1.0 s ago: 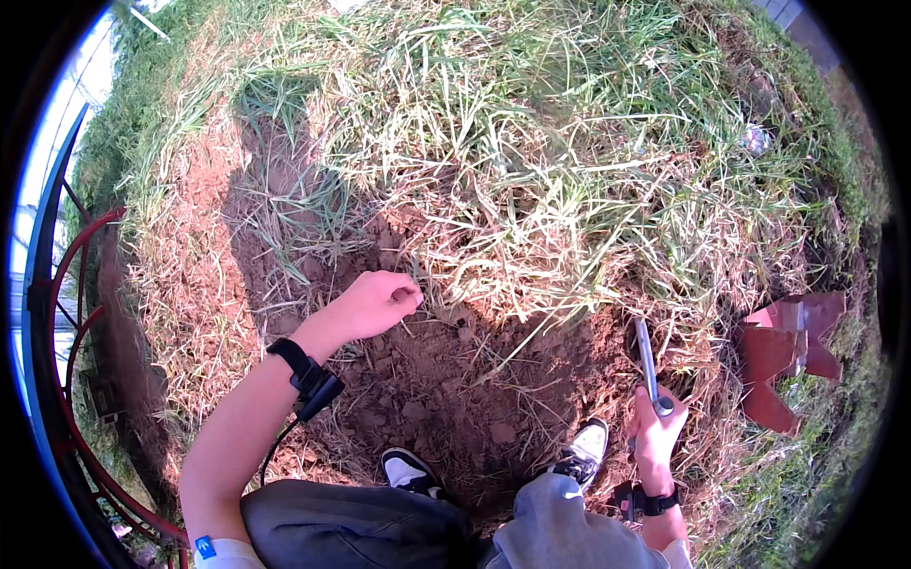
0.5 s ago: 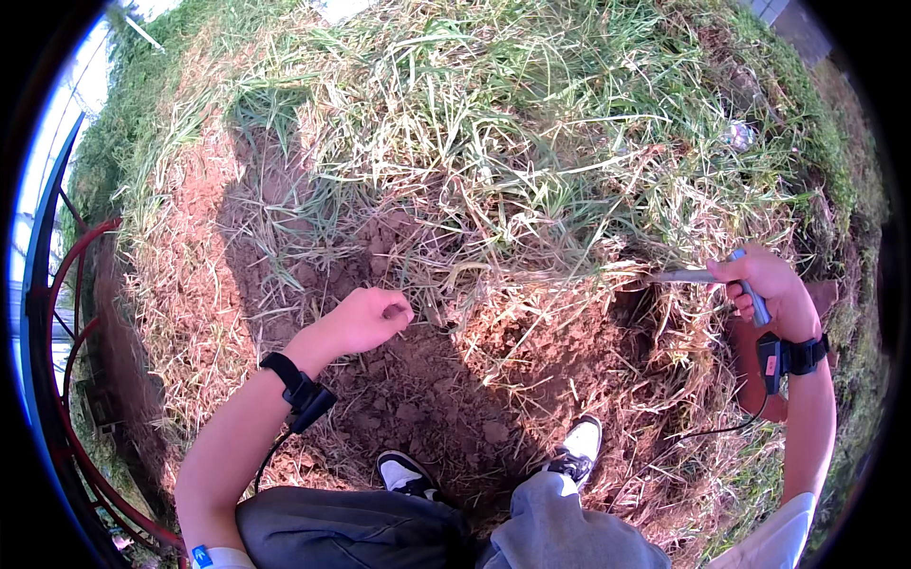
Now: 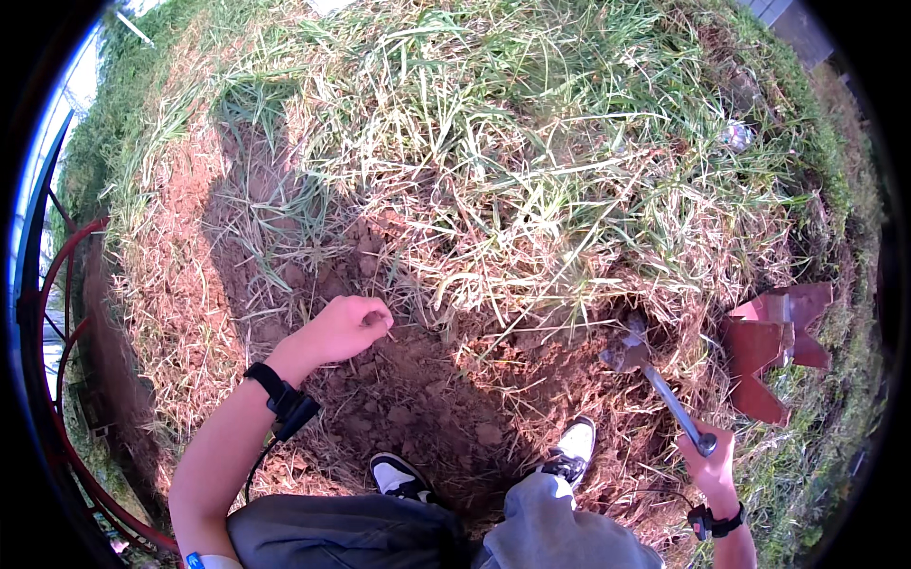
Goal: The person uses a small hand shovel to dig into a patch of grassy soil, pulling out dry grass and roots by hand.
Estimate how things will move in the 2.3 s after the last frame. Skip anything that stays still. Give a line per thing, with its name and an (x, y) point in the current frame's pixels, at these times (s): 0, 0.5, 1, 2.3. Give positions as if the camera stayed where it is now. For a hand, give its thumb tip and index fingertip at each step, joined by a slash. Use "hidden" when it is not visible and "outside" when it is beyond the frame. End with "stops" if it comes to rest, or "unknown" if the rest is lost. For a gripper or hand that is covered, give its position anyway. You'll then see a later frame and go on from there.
small metal hand shovel: (663, 391) (594, 328) (615, 290) (582, 398)
right hand: (680, 440)/(684, 432) (606, 356)/(619, 385) (635, 293)/(657, 316) (607, 447)/(609, 435)

